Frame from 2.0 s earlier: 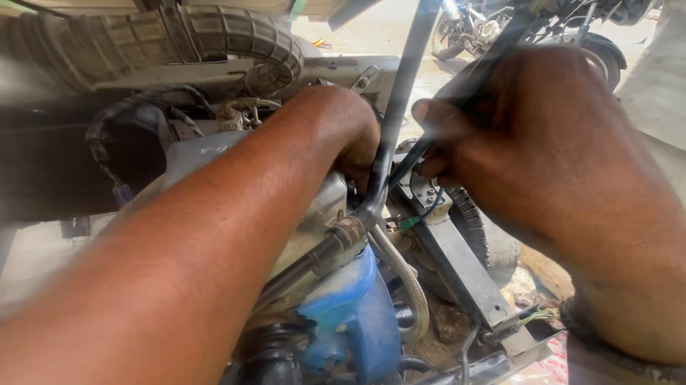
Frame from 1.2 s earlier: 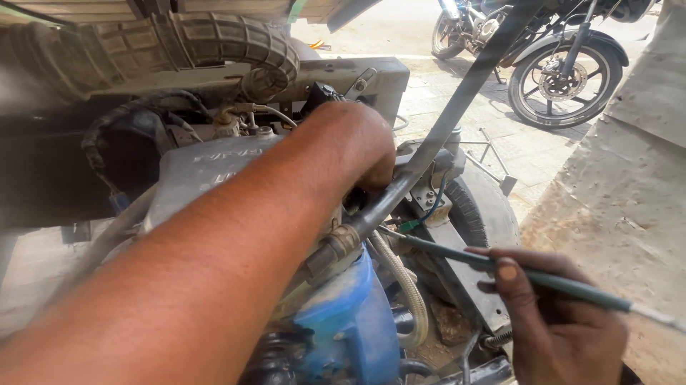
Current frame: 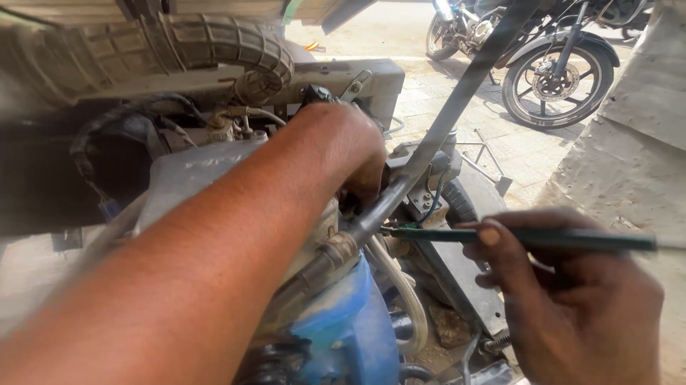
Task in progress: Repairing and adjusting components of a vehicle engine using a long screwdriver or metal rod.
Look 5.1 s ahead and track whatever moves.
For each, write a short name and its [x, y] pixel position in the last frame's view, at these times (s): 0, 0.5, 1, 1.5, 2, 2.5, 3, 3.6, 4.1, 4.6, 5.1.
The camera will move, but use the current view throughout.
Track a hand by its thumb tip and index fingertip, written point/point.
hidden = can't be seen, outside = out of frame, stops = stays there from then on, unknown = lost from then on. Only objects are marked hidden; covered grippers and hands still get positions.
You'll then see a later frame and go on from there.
long metal tool with green sleeve: [520, 237] [507, 205] [495, 298] [484, 283] [453, 109] [490, 278] [506, 238] [488, 204] [470, 301] [490, 210] [455, 181]
left hand: [342, 198]/[340, 195] [350, 196]/[341, 191] [361, 201]/[345, 197] [345, 207]/[347, 201] [349, 208]/[351, 206] [340, 202]/[345, 199] [341, 210]/[345, 206] [350, 202]/[351, 203] [346, 208]/[343, 211] [343, 208]/[343, 208] [350, 198]/[347, 193]
right hand: [494, 231]/[493, 227] [468, 211]/[470, 214] [467, 284]/[473, 279] [484, 279]/[473, 272] [414, 144]/[438, 168] [487, 269]/[473, 267] [483, 233]/[475, 233] [449, 209]/[447, 206] [478, 298]/[463, 286] [455, 207]/[453, 205] [415, 192]/[417, 190]

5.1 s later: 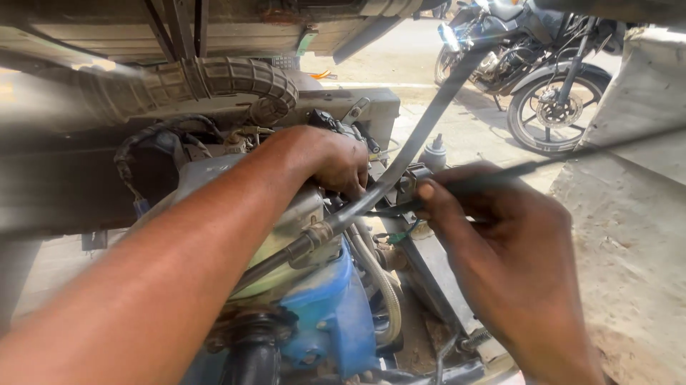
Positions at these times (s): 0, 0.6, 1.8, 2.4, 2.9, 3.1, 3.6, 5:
long metal tool with green sleeve: [461, 187] [463, 309] [471, 304] [420, 130] [484, 285] [469, 307] [481, 285] [464, 298]
left hand: [360, 204]/[357, 199] [348, 215]/[345, 208] [357, 227]/[361, 210] [361, 234]/[359, 215] [358, 232]/[350, 212] [356, 236]/[353, 213] [353, 236]/[343, 217] [347, 236]/[336, 214]
right hand: [423, 196]/[425, 196] [464, 302]/[450, 291] [477, 303]/[463, 293] [404, 153]/[418, 186] [476, 283]/[462, 274] [474, 306]/[462, 295] [472, 280]/[459, 275] [477, 297]/[460, 284]

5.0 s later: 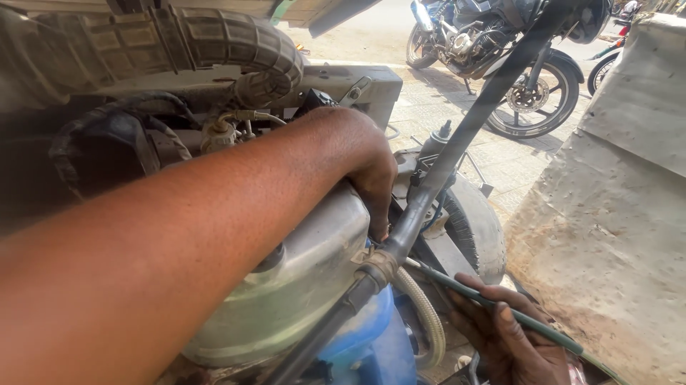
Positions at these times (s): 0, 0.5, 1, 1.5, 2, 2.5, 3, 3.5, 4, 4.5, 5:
long metal tool with green sleeve: [495, 307] [521, 141] [508, 307] [482, 305] [521, 232] [549, 248] [508, 307] [473, 105] [499, 308] [541, 241] [560, 270]
left hand: [374, 246]/[351, 216] [372, 232]/[354, 212] [376, 243]/[360, 208] [368, 251]/[348, 221] [386, 242]/[360, 211] [392, 228]/[373, 211] [376, 250]/[345, 219] [366, 226]/[359, 211] [377, 238]/[357, 214] [380, 244]/[350, 223] [390, 224]/[368, 210]
right hand: [511, 306]/[489, 291] [454, 156]/[463, 174] [504, 300]/[485, 289] [488, 301]/[471, 287] [489, 227]/[482, 223] [524, 238]/[511, 240] [503, 302]/[486, 295] [430, 153]/[442, 174] [491, 299]/[475, 289] [500, 243]/[485, 237] [529, 261]/[518, 256]

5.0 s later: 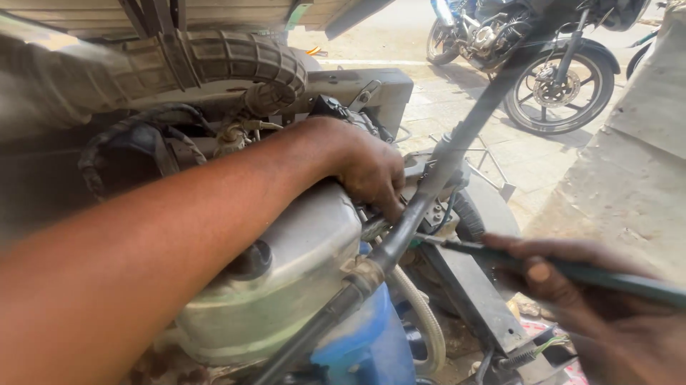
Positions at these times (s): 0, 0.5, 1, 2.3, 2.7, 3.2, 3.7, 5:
long metal tool with green sleeve: [563, 272] [524, 298] [529, 179] [538, 286] [538, 277] [562, 208] [534, 281] [495, 120]
left hand: [397, 227]/[376, 213] [380, 250]/[365, 220] [382, 233]/[376, 220] [386, 236]/[368, 208] [385, 244]/[373, 217] [397, 215]/[384, 208] [386, 238]/[366, 215] [385, 232]/[369, 220]
right hand: [531, 263]/[522, 258] [498, 284]/[478, 278] [472, 207]/[467, 213] [510, 278]/[491, 270] [498, 267]/[483, 260] [492, 214]/[486, 214] [497, 272]/[482, 261] [442, 160]/[458, 199]

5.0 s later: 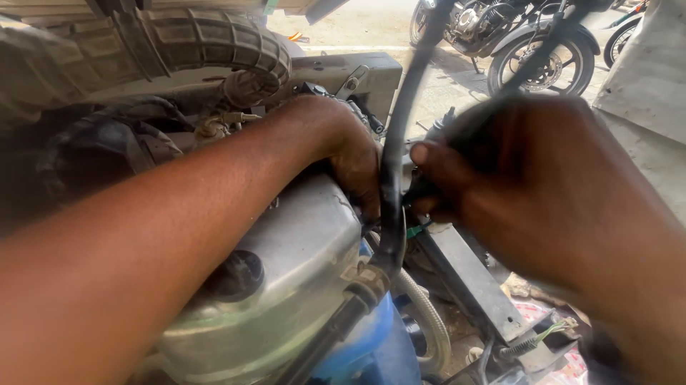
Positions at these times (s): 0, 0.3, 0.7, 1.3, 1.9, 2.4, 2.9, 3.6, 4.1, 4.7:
long metal tool with green sleeve: [485, 112] [551, 199] [510, 302] [535, 205] [485, 148] [541, 302] [503, 148] [523, 327] [503, 175] [553, 314]
left hand: [367, 240]/[351, 226] [386, 219]/[368, 207] [368, 254]/[346, 215] [382, 229]/[362, 217] [367, 247]/[352, 229] [373, 251]/[354, 221] [375, 247]/[360, 224] [377, 260]/[355, 234] [369, 246]/[356, 239] [383, 260]/[354, 234]
right hand: [427, 159]/[446, 201] [494, 208]/[486, 208] [493, 290]/[477, 282] [466, 220]/[453, 216] [414, 172]/[425, 197] [501, 295]/[488, 284] [427, 91]/[426, 102] [496, 311]/[475, 298] [449, 204]/[440, 209] [509, 305]/[490, 293]

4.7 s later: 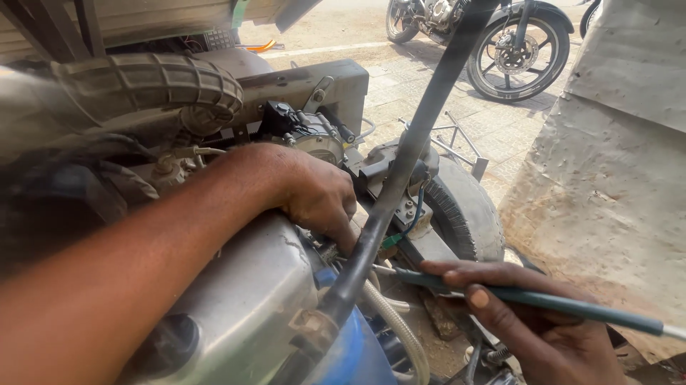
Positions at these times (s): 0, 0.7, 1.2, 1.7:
long metal tool with green sleeve: [520, 298] [551, 352] hidden hidden
black rubber hose: [409, 148] [409, 148] [392, 154] [223, 136]
left hand: [350, 262]/[324, 237] [340, 266]/[337, 246] [401, 169]/[373, 205] [292, 123]/[291, 163]
right hand: [477, 294]/[460, 282] [592, 353]/[562, 341] unknown

